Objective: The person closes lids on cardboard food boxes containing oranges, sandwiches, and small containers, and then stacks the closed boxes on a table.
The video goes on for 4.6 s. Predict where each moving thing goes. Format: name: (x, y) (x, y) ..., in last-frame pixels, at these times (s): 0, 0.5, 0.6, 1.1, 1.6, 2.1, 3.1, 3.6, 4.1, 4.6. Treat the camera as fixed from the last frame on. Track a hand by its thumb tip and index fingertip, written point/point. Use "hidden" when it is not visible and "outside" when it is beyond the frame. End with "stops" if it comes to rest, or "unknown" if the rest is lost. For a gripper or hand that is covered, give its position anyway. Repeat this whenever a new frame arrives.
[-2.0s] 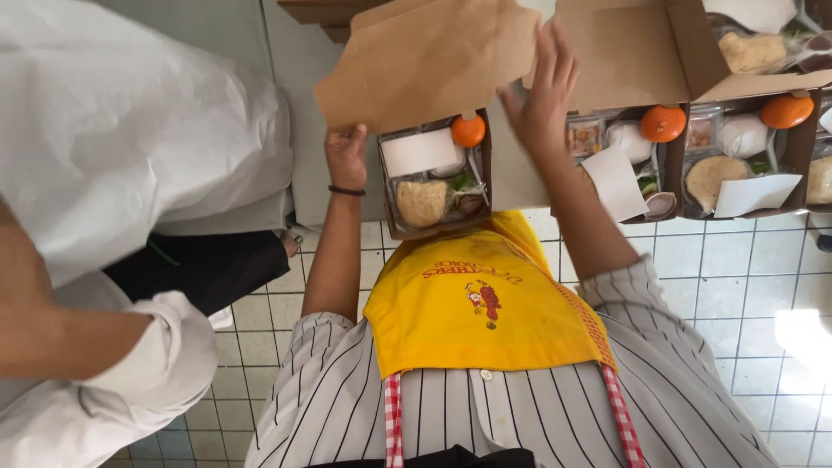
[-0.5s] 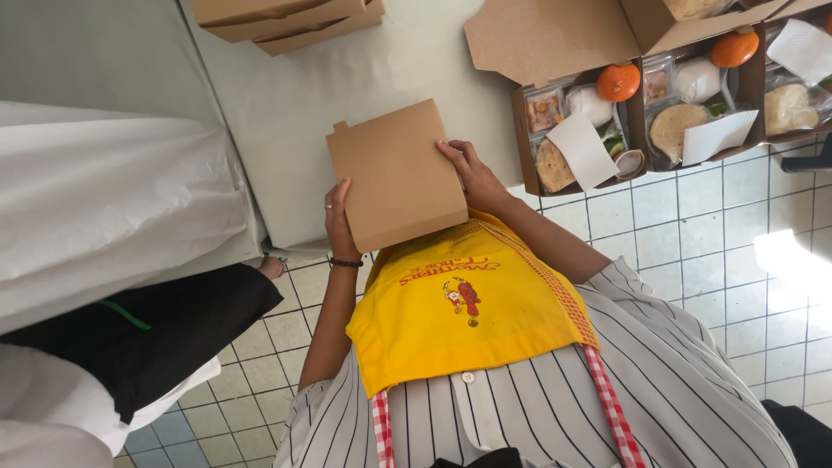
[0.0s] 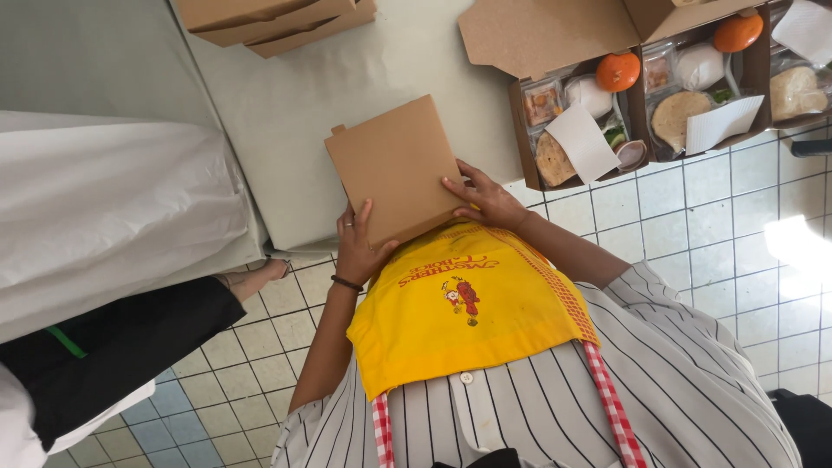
brown cardboard meal box: (395, 172) (389, 165) (389, 164) (392, 158) (394, 159) (363, 147) (343, 139) stops
brown cardboard meal box: (581, 122) (581, 122) (581, 122) (581, 122) (581, 122) (581, 122) (520, 143) (518, 150) (510, 141) (516, 145)
left hand: (401, 244)/(369, 199) (385, 233)/(377, 204) (385, 233)/(379, 205) (379, 225)/(380, 202) (382, 223)/(380, 200) (440, 188)/(443, 164) (449, 88)/(438, 108) (448, 204)/(458, 148) (466, 177)/(437, 141) (458, 174)/(440, 142)
right hand: (453, 214)/(441, 180) (448, 207)/(450, 195) (450, 206)/(450, 197) (455, 205)/(455, 198) (579, 100)/(574, 91) (716, 112)/(727, 107) (591, 15)/outside (591, 165)/(562, 125) (555, 156)/(557, 103) (559, 143)/(553, 104)

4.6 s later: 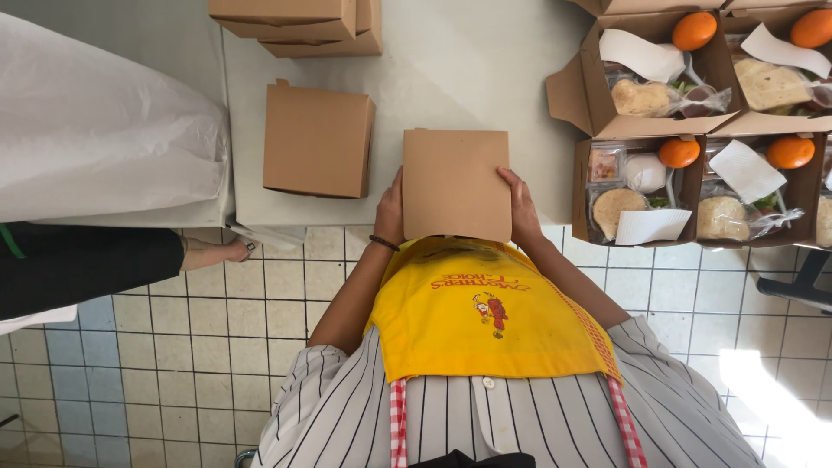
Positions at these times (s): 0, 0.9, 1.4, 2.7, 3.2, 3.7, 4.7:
brown cardboard meal box: (456, 185) (458, 181) (457, 179) (434, 154) (457, 178) stops
brown cardboard meal box: hidden hidden hidden hidden outside outside (447, 150)
left hand: (413, 200)/(402, 166) (432, 232)/(424, 185) (432, 233)/(436, 197) (438, 210)/(448, 187) (518, 71)/(522, 61) outside (380, 178)/(323, 164)
right hand: (493, 194)/(496, 160) (488, 245)/(494, 195) (488, 231)/(486, 203) (476, 209)/(464, 187) (721, 0)/outside (675, 7)/(684, 9) (483, 209)/(474, 214)

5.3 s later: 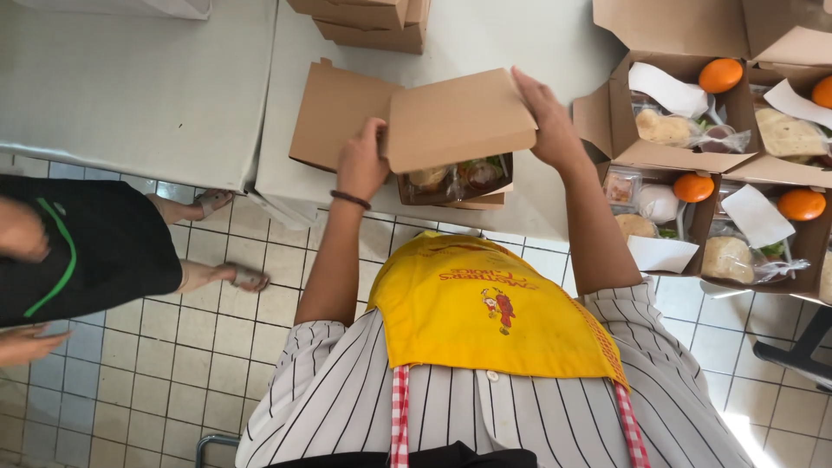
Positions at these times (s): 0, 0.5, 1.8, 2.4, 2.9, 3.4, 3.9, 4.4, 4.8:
brown cardboard meal box: (458, 137) (454, 134) (454, 135) (469, 147) (460, 140) (460, 145) stops
left hand: (386, 157)/(382, 127) (404, 134)/(402, 102) (409, 145)/(399, 127) (417, 154)/(412, 132) (398, 140)/(399, 126) (396, 137)/(401, 129) (394, 145)/(406, 146) (393, 135)/(402, 129) (410, 126)/(413, 101)
right hand: (515, 118)/(513, 67) (504, 128)/(504, 94) (498, 155)/(500, 109) (513, 195)/(544, 132) (497, 210)/(500, 210) (506, 209)/(506, 211) (508, 177)/(535, 136) (528, 148)/(544, 130) (539, 132)/(517, 102)

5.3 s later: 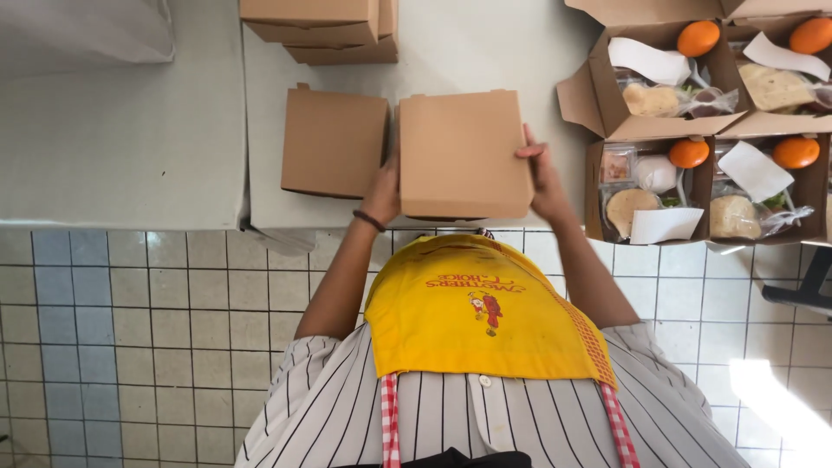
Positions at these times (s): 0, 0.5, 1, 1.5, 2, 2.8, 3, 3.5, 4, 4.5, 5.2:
brown cardboard meal box: (463, 153) (438, 162) (438, 161) (450, 166) (450, 165) (455, 154) (455, 153) (449, 157) (454, 219) stops
brown cardboard meal box: (667, 78) (667, 78) (667, 78) (667, 78) (667, 78) (667, 78) (667, 78) (667, 78) (667, 78) (643, 92) (518, 133)
left hand: (412, 184)/(402, 139) (404, 161)/(395, 141) (407, 163)/(391, 134) (390, 150)/(404, 134) (384, 202)/(399, 147) (422, 216)/(426, 184) (428, 226)/(430, 184) (429, 219)/(436, 187) (557, 144)/(556, 114) (578, 37)/(569, 44) (439, 52)/(439, 56)
right hand: (507, 180)/(521, 157) (477, 190)/(495, 168) (481, 181)/(494, 159) (498, 188)/(504, 152) (489, 213)/(495, 163) (476, 227)/(471, 203) (476, 219)/(469, 203) (470, 214)/(463, 192) (672, 144)/(676, 129) (710, 128)/(709, 129) (568, 207)/(554, 198)

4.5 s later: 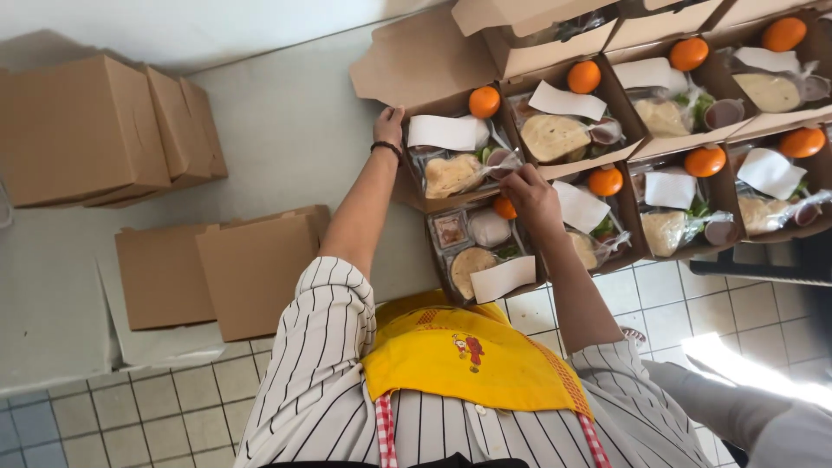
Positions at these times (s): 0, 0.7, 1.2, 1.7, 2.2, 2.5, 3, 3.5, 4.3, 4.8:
brown cardboard meal box: (460, 149) (281, 260) (239, 287) (245, 272) (259, 263) (252, 274) (239, 275) (252, 269) (260, 261) (272, 251)
left hand: (403, 104)/(402, 108) (194, 200)/(203, 198) (52, 235)/(54, 215) (193, 316)/(154, 273) (222, 297)/(169, 263) (220, 312)/(158, 282) (217, 354)/(199, 318) (227, 351)/(235, 324) (223, 356)/(239, 325) (227, 301)/(208, 268)
right hand: (503, 184)/(502, 186) (343, 320)/(320, 319) (309, 182)/(314, 140) (305, 283)/(271, 245) (293, 278)/(297, 244) (291, 302)/(282, 260) (291, 329)/(269, 305) (297, 325)/(281, 308) (308, 319)/(294, 306) (278, 294)/(301, 249)

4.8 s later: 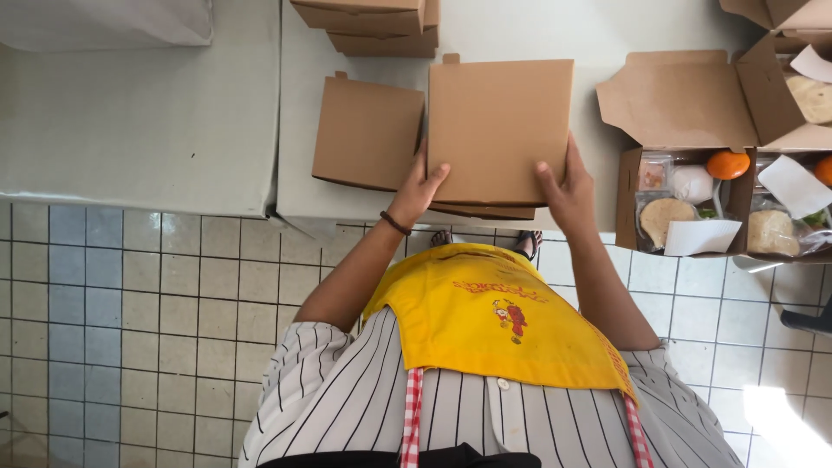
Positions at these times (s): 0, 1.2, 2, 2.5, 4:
brown cardboard meal box: (499, 133) (361, 125) stops
brown cardboard meal box: (685, 202) (685, 202) (656, 160) (648, 167) (631, 165)
left hand: (452, 165)/(431, 131) (638, 154)/(604, 143) (596, 92)/(585, 82) (582, 201)/(592, 171) (572, 191)/(597, 145)
right hand: (534, 164)/(566, 128) (763, 170)/(766, 155) (750, 64)/outside (724, 184)/(723, 147) (684, 197)/(690, 153)

